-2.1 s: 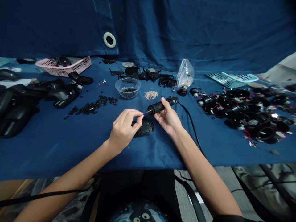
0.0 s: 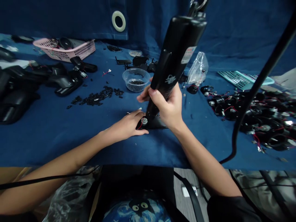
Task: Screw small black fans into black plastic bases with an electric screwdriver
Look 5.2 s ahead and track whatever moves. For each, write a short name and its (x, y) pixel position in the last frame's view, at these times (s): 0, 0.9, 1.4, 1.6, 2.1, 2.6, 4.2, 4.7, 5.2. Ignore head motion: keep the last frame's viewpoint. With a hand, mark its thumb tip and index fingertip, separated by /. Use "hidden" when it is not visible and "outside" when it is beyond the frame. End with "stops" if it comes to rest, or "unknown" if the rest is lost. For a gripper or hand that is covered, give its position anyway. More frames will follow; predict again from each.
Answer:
black electric screwdriver: (172, 62) (175, 67) (175, 67) (175, 67) (179, 67) (239, 55) (180, 108) stops
black plastic base with fan: (150, 123) (150, 123) (150, 122) (150, 123) (150, 123) (155, 122) hidden hidden (68, 41)
right hand: (148, 88)/(154, 81) (153, 82)/(153, 89) (153, 83)/(152, 89) (152, 84)/(152, 88) (155, 85)/(154, 93) (221, 52)/(200, 65) (165, 110)/(161, 105) (167, 112)/(165, 109) (166, 107)/(163, 107)

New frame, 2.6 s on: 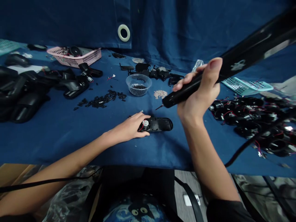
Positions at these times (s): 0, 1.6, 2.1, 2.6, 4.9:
black electric screwdriver: (227, 67) (180, 112) stops
black plastic base with fan: (156, 125) hidden hidden (78, 50) hidden
right hand: (211, 64)/(196, 74) (165, 113)/(162, 108) (167, 115)/(165, 112) (166, 110)/(163, 110) unknown

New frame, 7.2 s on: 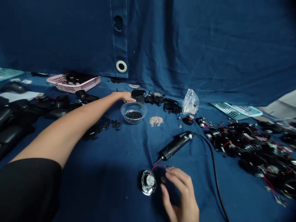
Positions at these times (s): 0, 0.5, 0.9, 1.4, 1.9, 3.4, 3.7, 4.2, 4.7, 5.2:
black electric screwdriver: (176, 146) (176, 146) (176, 146) (176, 146) (176, 146) (176, 146) (176, 146) (176, 146) (183, 141) (187, 143)
small black fan: (148, 182) (148, 182) (148, 182) (147, 181) (144, 178) (145, 178) (145, 175) (144, 180) (123, 161) (122, 165)
black plastic base: hidden hidden (109, 122) (113, 183) (125, 181) (130, 180) (129, 180) (133, 180) (140, 169) (137, 169)
right hand: (166, 186)/(167, 176) (171, 187)/(168, 179) (154, 196)/(147, 174) (146, 188)/(147, 176) (146, 186)/(143, 173) (140, 201)/(139, 165) (139, 200)/(139, 168) (159, 168)/(167, 143) (181, 134)/(188, 133) (188, 137)/(188, 141)

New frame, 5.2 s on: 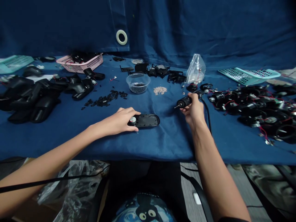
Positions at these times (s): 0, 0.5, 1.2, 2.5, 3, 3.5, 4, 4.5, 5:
black electric screwdriver: (188, 101) (186, 100) (183, 101) (189, 78) (182, 89) (182, 89) (181, 89) (177, 90) (179, 90)
left hand: (139, 130)/(141, 115) (140, 131)/(141, 115) (125, 119)/(130, 118) (140, 125)/(141, 112) (139, 91)/(139, 90) (141, 85)/(140, 87) (153, 97)/(153, 99) (152, 98)/(151, 101) (151, 100)/(149, 102)
right hand: (189, 93)/(189, 98) (187, 93)/(185, 98) (183, 94)/(183, 100) (197, 72)/(191, 75) (183, 82)/(181, 87) (183, 82)/(180, 88) (180, 82)/(177, 88) (175, 83)/(174, 90) (174, 84)/(174, 90)

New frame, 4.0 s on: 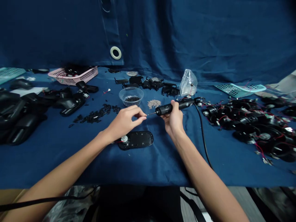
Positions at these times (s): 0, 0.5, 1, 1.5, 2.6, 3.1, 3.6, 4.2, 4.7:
black electric screwdriver: (174, 107) (170, 108) (172, 108) (174, 108) (168, 90) (157, 92) (145, 93) stops
small black fan: (124, 141) (124, 141) (124, 141) (124, 141) (136, 136) stops
black plastic base: (137, 140) (137, 140) (137, 140) (137, 140) (146, 135) stops
left hand: (145, 117)/(145, 119) (143, 118)/(143, 121) (143, 120)/(142, 121) (139, 133)/(138, 119) (141, 145)/(143, 128) (141, 145)/(143, 130) (142, 144)/(140, 131) stops
right hand: (172, 100)/(170, 106) (167, 101)/(167, 107) (167, 102)/(168, 107) (172, 101)/(171, 106) (154, 98)/(157, 97) (144, 104)/(148, 97) (126, 110)/(133, 105) (129, 108)/(135, 105) (131, 108)/(136, 106)

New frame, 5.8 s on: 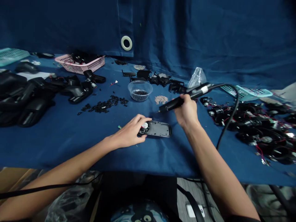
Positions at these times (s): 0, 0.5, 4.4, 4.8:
black electric screwdriver: (184, 99) (172, 114) stops
small black fan: (145, 127) (140, 119) hidden hidden
black plastic base: (156, 129) (154, 117) hidden hidden
left hand: (145, 136)/(153, 120) (138, 114)/(141, 107) (135, 121)/(137, 115) (166, 138)/(177, 120)
right hand: (182, 91)/(183, 96) (168, 108)/(167, 113) unknown

